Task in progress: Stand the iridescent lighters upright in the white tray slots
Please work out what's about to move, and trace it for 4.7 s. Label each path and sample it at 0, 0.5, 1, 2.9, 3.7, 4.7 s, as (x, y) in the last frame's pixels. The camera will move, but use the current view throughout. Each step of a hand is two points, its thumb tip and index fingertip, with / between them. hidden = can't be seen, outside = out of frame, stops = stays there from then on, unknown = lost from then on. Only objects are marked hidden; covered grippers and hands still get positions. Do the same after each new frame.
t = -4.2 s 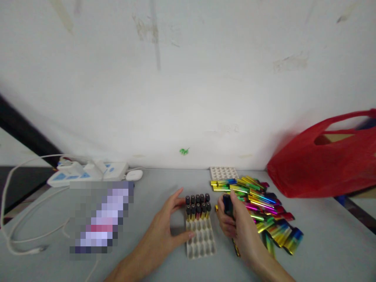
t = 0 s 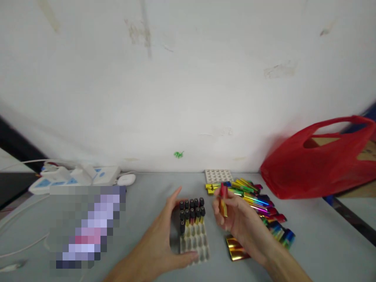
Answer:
red-gold iridescent lighter: (224, 200) (227, 203) (223, 210) hidden (193, 237) (190, 228)
right hand: (221, 197)/(216, 195) (224, 190)/(230, 216) (218, 195)/(227, 223) unknown

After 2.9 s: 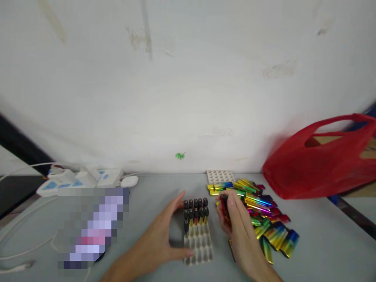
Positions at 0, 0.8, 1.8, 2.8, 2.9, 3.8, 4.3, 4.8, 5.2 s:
red-gold iridescent lighter: hidden (196, 237) (193, 228) stops
magenta-gold iridescent lighter: hidden hidden hidden hidden hidden (222, 216) (219, 224) stops

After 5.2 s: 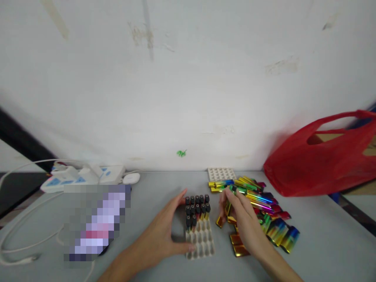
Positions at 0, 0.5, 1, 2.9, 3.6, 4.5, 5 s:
green-gold iridescent lighter: (227, 197) (227, 200) (227, 208) hidden (204, 230) (200, 221) (200, 221)

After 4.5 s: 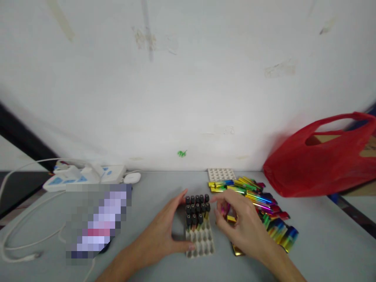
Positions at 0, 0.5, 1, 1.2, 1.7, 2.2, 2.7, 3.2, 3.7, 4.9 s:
magenta-gold iridescent lighter: (223, 211) (218, 214) (211, 207) (211, 207) (215, 207) (217, 202) (230, 199) (233, 199) (224, 200) (217, 206)
right hand: (217, 213)/(210, 208) (227, 219)/(217, 215) (224, 212)/(215, 210) (214, 206)/(211, 201) (215, 209)/(210, 202) (217, 202)/(213, 202) (222, 189)/(225, 202) (234, 183)/(229, 210) (215, 203)/(211, 191) (206, 203)/(203, 196)

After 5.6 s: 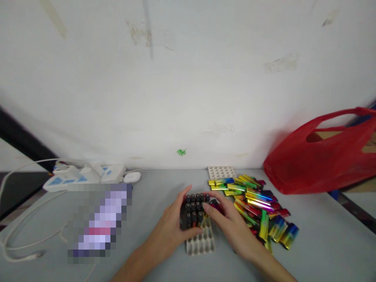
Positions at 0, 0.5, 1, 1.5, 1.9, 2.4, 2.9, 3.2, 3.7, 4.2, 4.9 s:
magenta-gold iridescent lighter: (216, 206) (216, 205) (222, 204) (228, 203) (229, 203) (228, 203) (230, 198) (226, 196) (226, 194) (224, 189) (210, 213)
left hand: (200, 230)/(192, 188) (199, 231)/(192, 186) (198, 232)/(191, 187) (198, 232)/(190, 187) (198, 232)/(190, 187) (197, 231)/(189, 186) (197, 231)/(188, 185) (194, 230)/(187, 186) (193, 229)/(185, 185) (193, 230)/(185, 185) (194, 225)/(184, 185)

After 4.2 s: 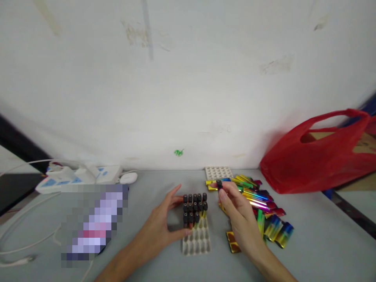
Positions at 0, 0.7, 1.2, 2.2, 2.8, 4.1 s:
magenta-gold iridescent lighter: (221, 190) (207, 213) (204, 217) (201, 215) stops
green-gold iridescent lighter: hidden (234, 188) (234, 188) hidden (230, 190) (226, 188)
right hand: (219, 190)/(213, 187) (204, 221)/(205, 210) (201, 226)/(200, 216) (223, 191)/(217, 185) (235, 194)/(231, 189) (222, 189)/(227, 192)

